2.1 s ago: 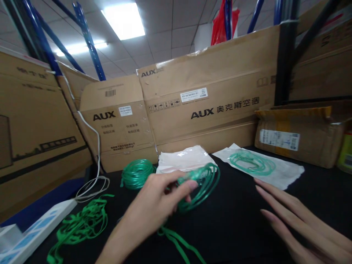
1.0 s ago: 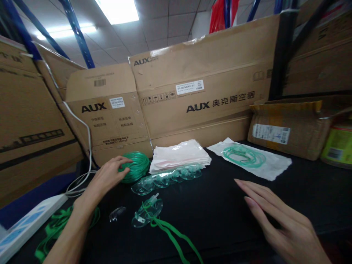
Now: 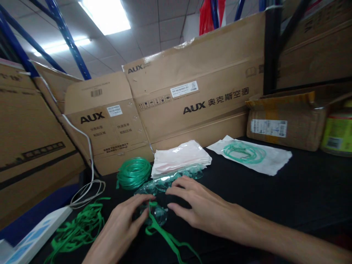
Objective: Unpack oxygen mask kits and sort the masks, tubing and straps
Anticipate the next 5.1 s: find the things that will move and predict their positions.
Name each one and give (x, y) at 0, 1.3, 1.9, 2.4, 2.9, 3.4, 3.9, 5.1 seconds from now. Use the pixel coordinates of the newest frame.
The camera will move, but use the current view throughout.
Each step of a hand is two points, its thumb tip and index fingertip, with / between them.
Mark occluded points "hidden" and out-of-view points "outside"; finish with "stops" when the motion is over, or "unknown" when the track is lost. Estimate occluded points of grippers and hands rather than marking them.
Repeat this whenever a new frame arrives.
clear oxygen mask: (156, 213) (176, 182) (175, 179) (174, 179) (176, 174) (174, 178) (176, 172) (174, 167)
green elastic strap: (169, 241) (192, 221) (183, 224) (184, 222) (187, 214) (190, 222) (191, 196) (190, 201)
left hand: (149, 207)/(156, 199) (182, 186)/(176, 186) (174, 183)/(172, 191) (175, 180)/(173, 186) (174, 182)/(170, 194) (175, 180)/(172, 189) (176, 179)/(174, 186) (173, 181)/(175, 190)
right hand: (169, 209)/(163, 197) (183, 184)/(175, 179) (181, 179)/(177, 179) (177, 182)/(180, 183) (183, 175)/(185, 180) (178, 182)/(178, 180) (184, 169)/(184, 168) (170, 179)/(175, 180)

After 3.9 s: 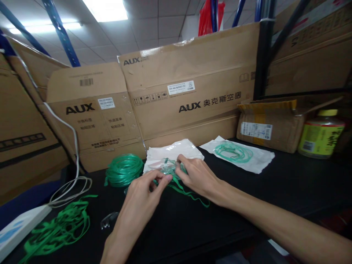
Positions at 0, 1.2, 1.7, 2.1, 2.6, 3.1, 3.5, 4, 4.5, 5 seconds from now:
clear oxygen mask: (169, 169) (168, 164) (175, 155) (176, 151) (175, 153) (168, 168) (165, 177) (164, 172) (165, 174) (165, 177)
green elastic strap: (184, 192) (183, 197) (183, 214) (125, 180) (52, 217) (69, 232) hidden hidden hidden hidden
left hand: (170, 175)/(167, 183) (167, 178)/(168, 187) (178, 191)/(175, 201) (109, 173)/(113, 174) (41, 205)/(35, 216) (95, 175)/(96, 167) (155, 168)/(159, 165) (161, 170)/(161, 161) (164, 172)/(163, 161) (162, 176)/(166, 164)
right hand: (177, 166)/(177, 165) (164, 175)/(169, 177) (173, 160)/(181, 165) (174, 159)/(181, 163) (172, 161)/(180, 165) (173, 170)/(179, 175) (179, 176)/(175, 178) (167, 176)/(162, 163) (166, 176)/(160, 167) (163, 181)/(157, 168)

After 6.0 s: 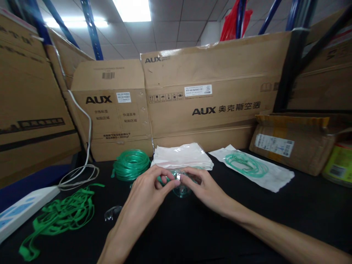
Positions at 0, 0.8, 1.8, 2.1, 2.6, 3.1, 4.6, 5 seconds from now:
metal nose clip: (178, 177) (179, 176) (179, 185) (173, 182) stops
left hand: (178, 180)/(174, 181) (180, 179)/(180, 184) (183, 195)/(188, 173) (179, 189)/(186, 173) (176, 184)/(180, 169) (179, 189)/(185, 170) (173, 181)/(173, 183) (176, 185)/(172, 179)
right hand: (177, 176)/(173, 180) (179, 178)/(168, 171) (179, 173)/(178, 178) (178, 178)/(176, 181) (176, 178)/(172, 174) (178, 177)/(173, 177) (178, 179)/(172, 179) (177, 181)/(171, 180)

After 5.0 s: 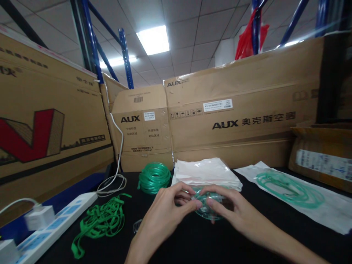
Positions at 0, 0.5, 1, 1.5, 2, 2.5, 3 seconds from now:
clear oxygen mask: (208, 205) (206, 210) (224, 171) (233, 183) (229, 197) (234, 195) (234, 195)
left hand: (203, 204)/(198, 197) (164, 229)/(163, 221) (170, 203)/(172, 192) (220, 196)/(221, 187) (217, 198)/(220, 192) (217, 194)/(222, 187) (240, 211)/(249, 214)
right hand: (204, 200)/(197, 198) (202, 205)/(197, 202) (219, 173)/(214, 165) (234, 183)/(228, 175) (234, 201)/(225, 188) (249, 187)/(240, 175) (351, 210)/(328, 204)

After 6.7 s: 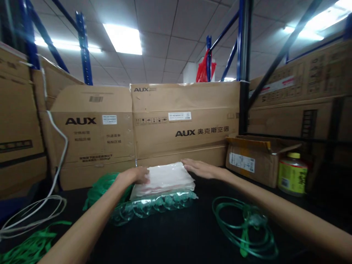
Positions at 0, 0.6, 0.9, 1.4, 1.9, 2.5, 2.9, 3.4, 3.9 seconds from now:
coil of green tubing: (244, 227) (238, 225) (222, 236) (205, 250) (200, 249) (196, 251) (197, 251) (202, 254) (202, 249)
clear oxygen mask with green strap: (254, 219) (250, 219) (234, 236) (212, 250) (210, 244) (205, 246) (201, 246) (205, 226) (234, 181)
left hand: (153, 173)/(151, 168) (247, 239)/(234, 226) (221, 245)/(217, 243) (185, 258)/(195, 261) (187, 250)/(193, 254) (179, 251)/(191, 262) (185, 246)/(193, 255) (171, 236)/(182, 244) (190, 247)/(198, 245)
right hand: (185, 168)/(181, 161) (255, 225)/(242, 213) (243, 247)/(228, 227) (210, 254)/(203, 250) (205, 250)/(202, 254) (199, 250)/(198, 256) (202, 249)/(198, 250) (209, 234)/(201, 231) (234, 169)/(234, 174)

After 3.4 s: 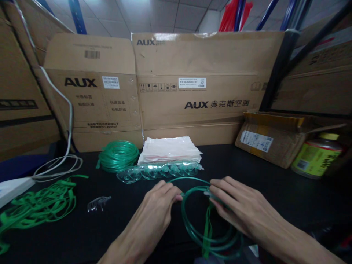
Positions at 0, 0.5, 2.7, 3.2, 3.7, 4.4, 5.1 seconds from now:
coil of green tubing: (208, 217) (208, 213) hidden (153, 162) (115, 136) (116, 148) (116, 148)
clear oxygen mask with green strap: (216, 195) (256, 155) (235, 175) (235, 175) (235, 175) (235, 175) (220, 164)
left hand: (176, 198)/(186, 204) (193, 208)/(202, 207) unknown
right hand: (214, 200)/(206, 197) (255, 144)/(251, 150) unknown

